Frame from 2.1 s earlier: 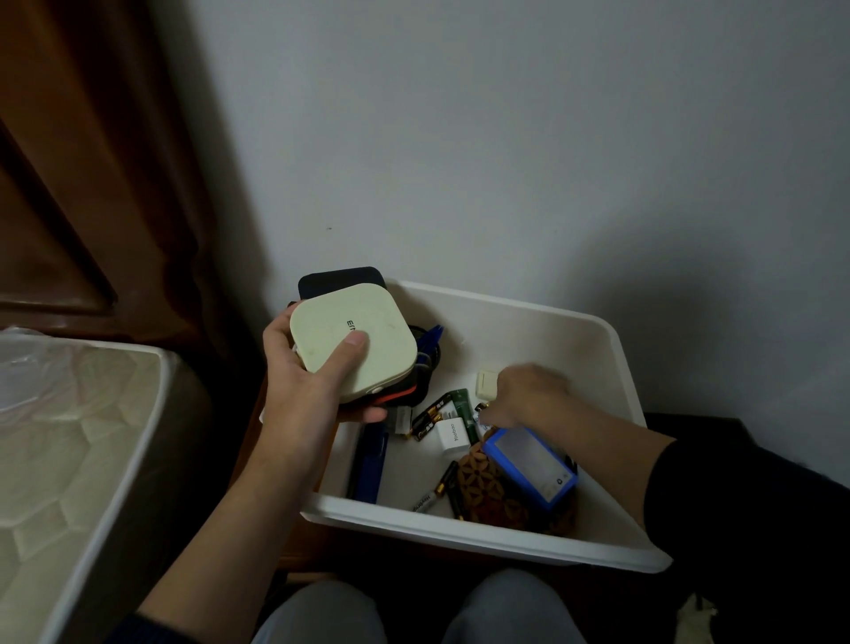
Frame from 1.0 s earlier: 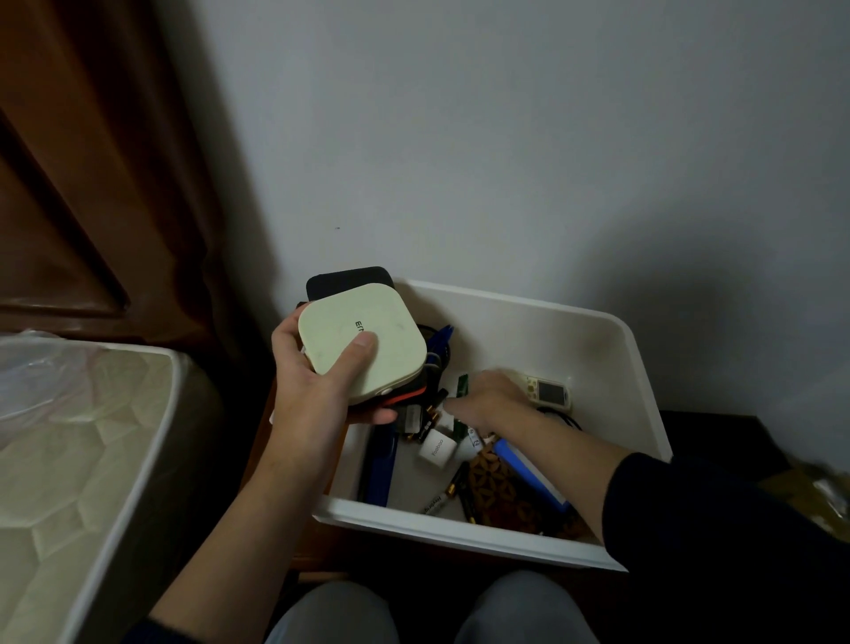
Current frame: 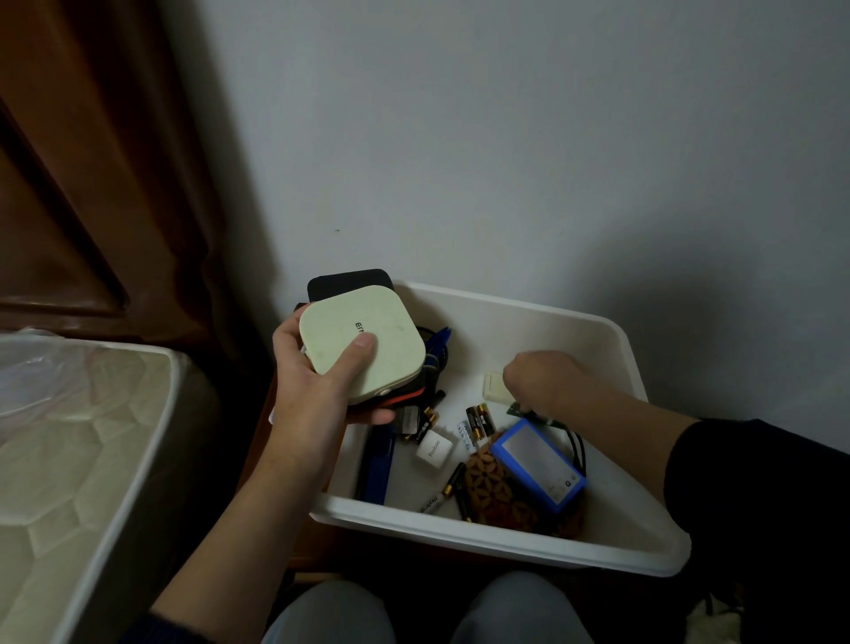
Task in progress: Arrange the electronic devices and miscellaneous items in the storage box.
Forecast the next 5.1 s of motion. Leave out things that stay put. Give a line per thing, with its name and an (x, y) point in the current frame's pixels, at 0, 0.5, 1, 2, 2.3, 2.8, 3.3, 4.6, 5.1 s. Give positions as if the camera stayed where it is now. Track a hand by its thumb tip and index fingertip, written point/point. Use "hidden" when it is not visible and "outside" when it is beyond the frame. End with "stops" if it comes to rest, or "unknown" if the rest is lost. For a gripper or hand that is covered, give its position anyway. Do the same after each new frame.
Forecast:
pale green square device: (363, 341) (364, 341) (362, 341) (384, 353) (383, 353) (372, 346) stops
black case with red trim: (357, 321) (357, 321) (357, 321) (382, 331) (382, 332) (370, 328) stops
white charger block: (434, 447) (435, 442) (446, 420) (521, 404) (521, 410) (520, 419) stops
black and gold battery: (464, 506) (464, 506) (464, 506) (464, 506) (464, 506) (464, 506) (464, 506) (464, 506) (457, 482)
black and gold battery: (426, 426) (426, 426) (426, 426) (426, 426) (426, 426) (426, 426) (426, 426) (438, 405) (451, 383)
left hand: (369, 341)/(324, 309) (370, 340)/(323, 309) (368, 341)/(323, 310) (390, 350)/(351, 315) (390, 349)/(351, 313) (378, 346)/(339, 312) stops
right hand: (529, 403)/(528, 385) (417, 469)/(445, 417) (447, 434)/(451, 402) (516, 414)/(522, 399) (484, 395)/(507, 391) (422, 514)/(408, 509) (460, 425)/(457, 400) (431, 424)/(450, 408) (467, 492)/(443, 460)

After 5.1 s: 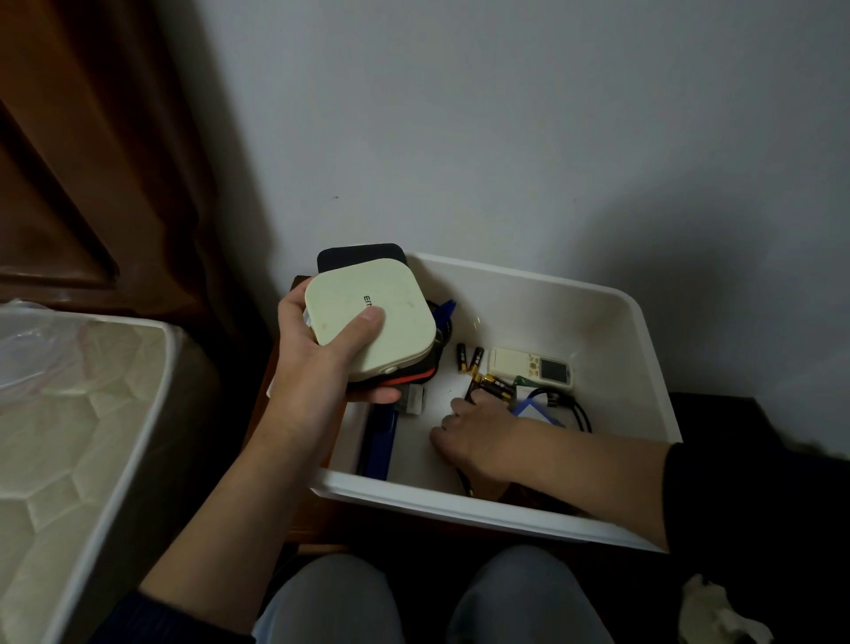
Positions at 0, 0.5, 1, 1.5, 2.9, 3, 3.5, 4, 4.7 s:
pale green square device: (371, 317) (370, 317) (389, 329) (422, 361) (344, 319) stops
black case with red trim: (367, 297) (363, 297) (386, 309) (435, 362) (458, 454) (456, 453) (449, 450) (430, 444) (421, 442)
black and gold battery: (462, 459) (456, 436) (450, 415) hidden (447, 393) (447, 393) (447, 393) hidden hidden
left hand: (377, 316)/(334, 281) (376, 316)/(331, 280) (394, 330)/(359, 289) (428, 357)/(410, 320) (350, 318)/(304, 279) stops
right hand: (472, 467)/(447, 436) (446, 479)/(439, 477) (467, 420)/(445, 404) (473, 372)/(448, 365) (437, 419)/(424, 420) (435, 418)/(427, 426) (449, 410)/(445, 413) (441, 391)/(445, 388) (451, 403)/(457, 370)

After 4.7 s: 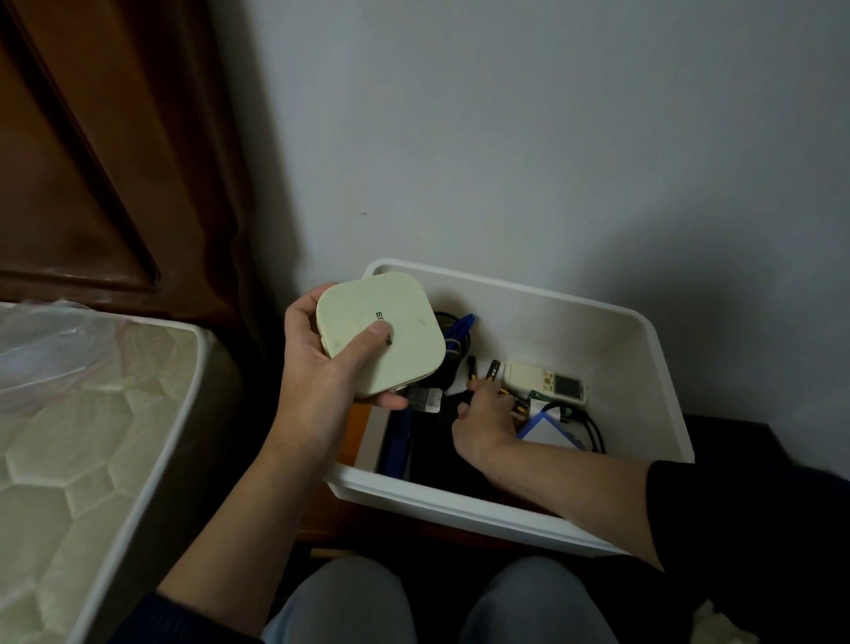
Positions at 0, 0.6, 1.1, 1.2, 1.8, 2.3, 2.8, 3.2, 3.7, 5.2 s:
pale green square device: (381, 333) (381, 333) (383, 334) (382, 335) (370, 325) (398, 342) (479, 409) (444, 454) (440, 460) (448, 481)
left hand: (387, 330)/(346, 292) (385, 331)/(347, 294) (388, 331)/(349, 294) (388, 333)/(349, 294) (373, 326)/(334, 292) (397, 328)/(371, 298) (395, 350)/(397, 314) (380, 384)/(417, 359) (393, 399)/(432, 389) (448, 419)/(462, 404)
right hand: (468, 414)/(474, 382) (453, 472)/(452, 391) (446, 479)/(440, 393) (429, 466)/(434, 386) (448, 483)/(425, 403) (467, 328)/(449, 335) (493, 395)/(486, 383) (459, 429)/(461, 413) (456, 454)/(439, 425) (488, 361)/(486, 360)

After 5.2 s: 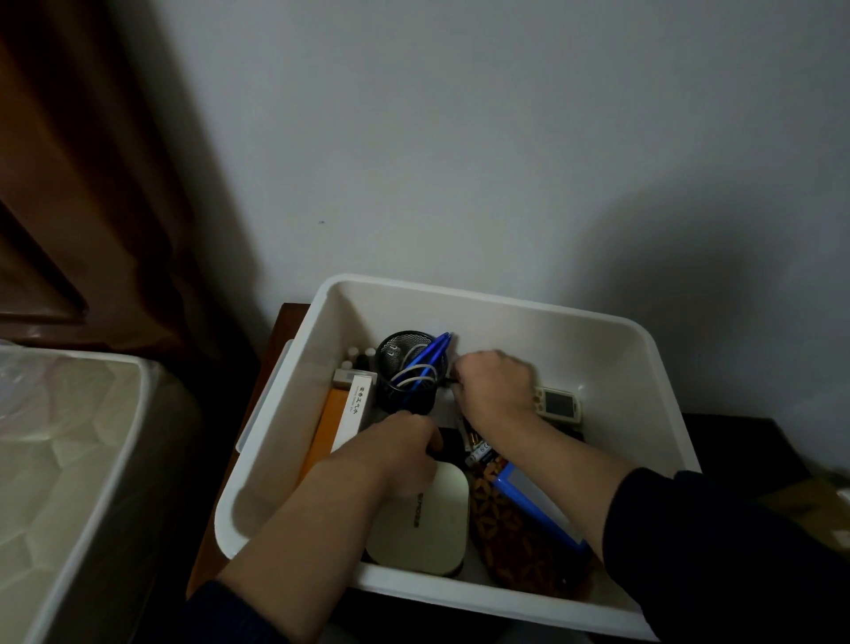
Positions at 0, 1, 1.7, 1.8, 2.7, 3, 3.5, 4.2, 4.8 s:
left hand: (423, 455)/(440, 434) (458, 439)/(461, 427) (484, 445)/(472, 420) (485, 444)/(474, 416) (460, 449)/(448, 416) (457, 451)/(445, 424) (448, 450)/(442, 425) (459, 441)/(458, 399) (451, 445)/(453, 402)
right hand: (469, 380)/(467, 379) (485, 381)/(482, 379) (457, 384)/(474, 379) (459, 382)/(472, 379) (470, 409)/(463, 399) (455, 390)/(456, 389) (475, 415)/(469, 409) (499, 403)/(501, 397) (482, 433)/(501, 412)

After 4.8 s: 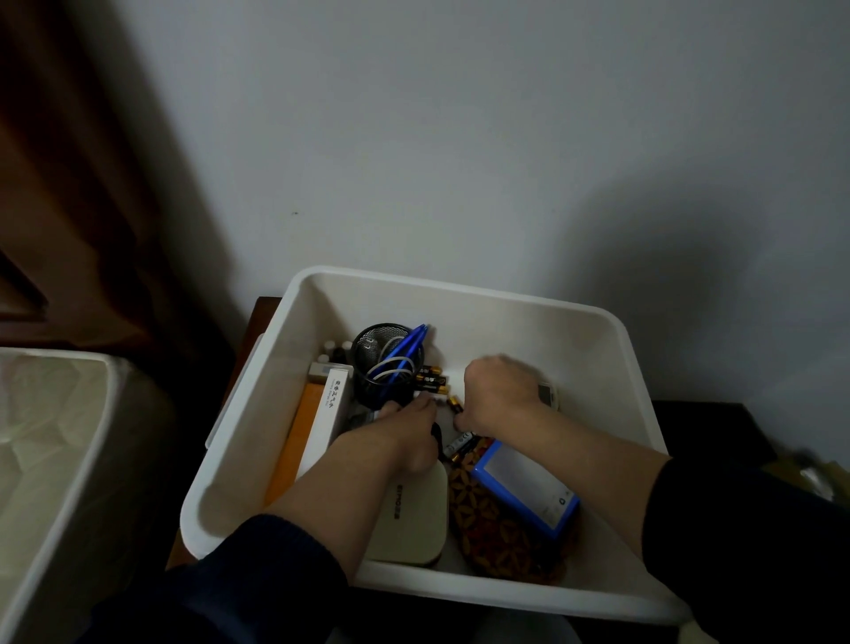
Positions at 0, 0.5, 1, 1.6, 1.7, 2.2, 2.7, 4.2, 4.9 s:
left hand: (429, 436)/(432, 394) (423, 441)/(434, 386) (420, 437)/(431, 405) (424, 432)/(427, 409) (422, 433)/(430, 411) (416, 438)/(418, 411) (419, 437)/(423, 402) (423, 441)/(428, 407) (425, 443)/(438, 405)
right hand: (461, 424)/(479, 403) (460, 418)/(480, 411) (447, 409)/(449, 399) (451, 443)/(453, 429) (448, 449)/(458, 427) (463, 426)/(455, 414) (459, 406)/(443, 399) (453, 369)/(465, 377) (485, 427)/(493, 400)

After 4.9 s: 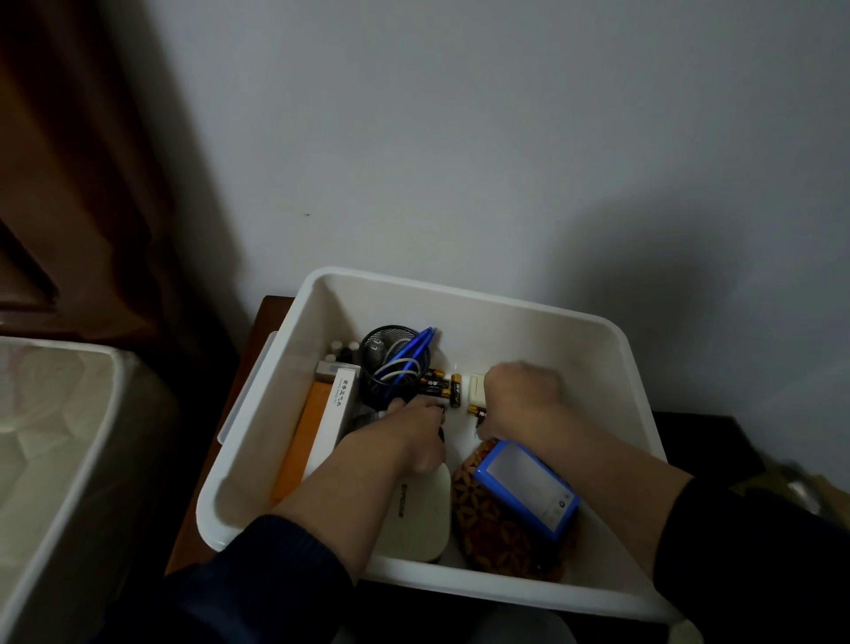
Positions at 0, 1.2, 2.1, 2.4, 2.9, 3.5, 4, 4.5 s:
white battery: hidden (469, 393) (444, 407) (443, 407) (442, 406) (452, 400) (472, 404) hidden
left hand: (429, 444)/(441, 408) (480, 406)/(474, 409) (445, 417)/(440, 433) (445, 416)/(439, 430) (444, 413)/(439, 426) (452, 405)/(448, 420) (433, 432)/(447, 401) (430, 439)/(434, 416)
right hand: (487, 430)/(496, 404) (463, 376)/(473, 378) (475, 382)/(479, 384) (472, 390)/(470, 384) (476, 393)/(472, 391) (451, 383)/(450, 380) (475, 407)/(469, 398) (464, 433)/(457, 425)

